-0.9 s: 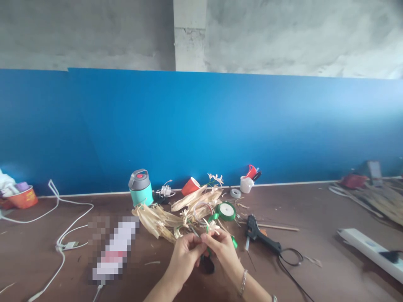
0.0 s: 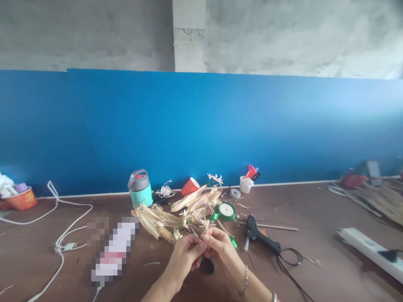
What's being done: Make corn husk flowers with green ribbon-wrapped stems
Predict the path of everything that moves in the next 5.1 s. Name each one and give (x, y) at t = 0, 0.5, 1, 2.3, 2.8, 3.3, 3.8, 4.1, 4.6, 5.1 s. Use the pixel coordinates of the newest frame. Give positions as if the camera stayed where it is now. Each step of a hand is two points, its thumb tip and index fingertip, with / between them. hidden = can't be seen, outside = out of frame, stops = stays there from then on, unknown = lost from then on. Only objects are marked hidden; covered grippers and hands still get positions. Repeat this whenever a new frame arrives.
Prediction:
corn husk flower sprig with thin stem: (205, 228) (206, 229) (205, 229) (186, 234) (188, 233) (196, 232) (197, 228) (198, 229) (185, 229) (176, 226)
left hand: (207, 240)/(205, 252) (211, 245)/(206, 250) (209, 242)/(206, 251) (174, 230)/(178, 226) (180, 225)/(180, 227) (196, 232)/(193, 234) (199, 235)/(195, 237) (205, 238)/(206, 239) (181, 218)/(183, 221) (175, 216)/(176, 218)
right hand: (203, 236)/(206, 241) (204, 236)/(210, 245) (203, 238)/(203, 245) (200, 234)/(198, 231) (200, 234)/(200, 240) (198, 238)/(197, 237) (196, 239)/(199, 244) (198, 239)/(200, 246) (197, 233)/(196, 240) (190, 221)/(188, 222)

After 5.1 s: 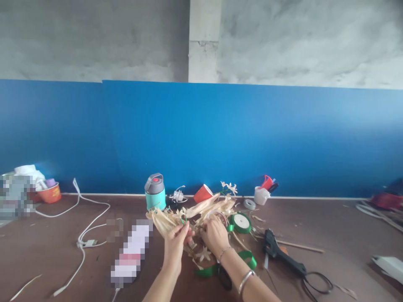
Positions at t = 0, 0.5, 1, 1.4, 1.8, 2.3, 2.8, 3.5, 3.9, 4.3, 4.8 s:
left hand: (190, 223)/(191, 224) (198, 228)/(200, 231) (192, 225)/(192, 227) (192, 226)/(193, 231) (195, 227)/(197, 239) (191, 224)/(191, 235) (187, 222)/(188, 230) (188, 225)/(189, 233) (189, 227)/(189, 227) (183, 228)/(183, 224) (186, 224)/(187, 221)
right hand: (204, 229)/(202, 231) (197, 219)/(196, 229) (209, 229)/(207, 233) (206, 223)/(202, 226) (205, 220)/(202, 225) (209, 216)/(203, 220) (212, 215)/(208, 222) (215, 215)/(214, 223) (208, 217)/(206, 222) (209, 214)/(209, 222) (196, 220)/(199, 237)

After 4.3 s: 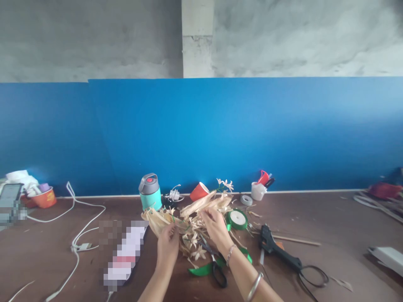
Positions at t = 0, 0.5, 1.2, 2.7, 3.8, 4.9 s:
left hand: (179, 228)/(178, 223) (180, 223)/(182, 221) (185, 228)/(189, 228) (183, 229)/(186, 230) (180, 230)/(185, 240) (182, 227)/(188, 227)
right hand: (204, 213)/(203, 220) (190, 219)/(193, 236) (188, 224)/(194, 240) (192, 228)/(193, 232) (212, 219)/(211, 247) (199, 253)/(201, 242)

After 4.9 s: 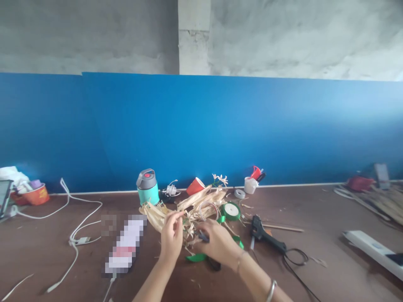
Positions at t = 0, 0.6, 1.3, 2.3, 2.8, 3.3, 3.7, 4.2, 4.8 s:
corn husk flower sprig with thin stem: (190, 228) (199, 225) (191, 218) stops
green satin ribbon strip: (238, 242) (222, 245) (223, 242) (222, 247) (221, 247) (221, 246) (220, 246) (218, 245) (220, 241)
left hand: (179, 219)/(185, 218) (198, 232)/(199, 233) (190, 221)/(192, 224) (192, 222)/(191, 224) (193, 222)/(190, 224) (193, 221)/(191, 223) (193, 222)/(192, 222) (191, 219)/(193, 220) (191, 219)/(195, 220)
right hand: (196, 241)/(198, 231) (208, 221)/(206, 229) (222, 215)/(218, 214) (220, 230)/(217, 232) (216, 231)/(216, 228) (222, 231)/(218, 230) (224, 234)/(216, 230) (225, 233)/(218, 231) (211, 227)/(207, 230)

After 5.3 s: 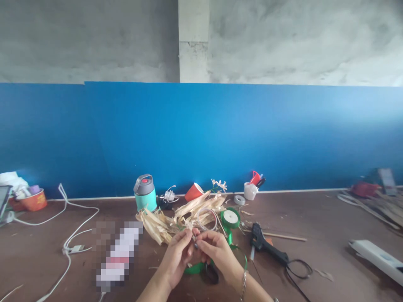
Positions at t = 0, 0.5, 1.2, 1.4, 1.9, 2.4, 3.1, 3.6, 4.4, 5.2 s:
corn husk flower sprig with thin stem: (190, 226) (191, 227) (190, 229) (192, 231) (200, 235) (199, 237) (199, 237) (199, 238) (200, 236) (200, 234)
green satin ribbon strip: (232, 246) (231, 242) (231, 243) (219, 253) (219, 256) (220, 254) (220, 253) (221, 253) (221, 253) (217, 255)
left hand: (191, 229)/(198, 233) (193, 231)/(200, 235) (193, 231)/(195, 235) (198, 237)/(197, 238) (201, 240)/(203, 244) (198, 242)/(201, 246) (200, 243)/(201, 249) (199, 245)/(202, 250) (200, 241)/(202, 246) (200, 241)/(202, 244)
right hand: (196, 239)/(197, 246) (195, 240)/(194, 250) (200, 233)/(203, 240) (210, 225)/(210, 228) (211, 233)/(210, 237) (208, 238)/(206, 241) (206, 238)/(205, 241) (206, 238)/(205, 241) (207, 235)/(207, 239) (208, 230)/(207, 236)

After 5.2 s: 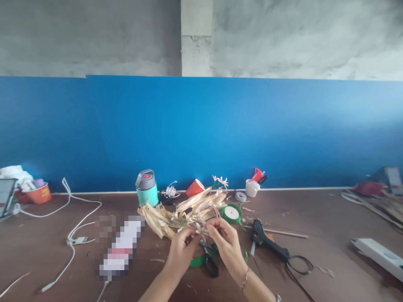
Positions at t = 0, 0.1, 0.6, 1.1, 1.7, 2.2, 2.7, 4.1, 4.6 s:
corn husk flower sprig with thin stem: (200, 229) (200, 229) (192, 223) (193, 223) (194, 224) (194, 223) (195, 224) (199, 226) (199, 226)
green satin ribbon strip: (217, 249) (217, 249) (231, 238) stops
left hand: (201, 235)/(203, 239) (201, 235)/(202, 239) (193, 225)/(198, 227) (196, 227)/(200, 229) (198, 229)/(201, 231) (197, 228)/(201, 234) (196, 228)/(199, 235) (204, 231)/(205, 236) (204, 232)/(202, 238)
right hand: (208, 224)/(208, 230) (212, 222)/(211, 228) (196, 233)/(198, 238) (195, 236)/(197, 242) (195, 234)/(198, 240) (194, 235)/(199, 241) (194, 236)/(197, 241) (201, 226)/(203, 234) (200, 228)/(205, 236)

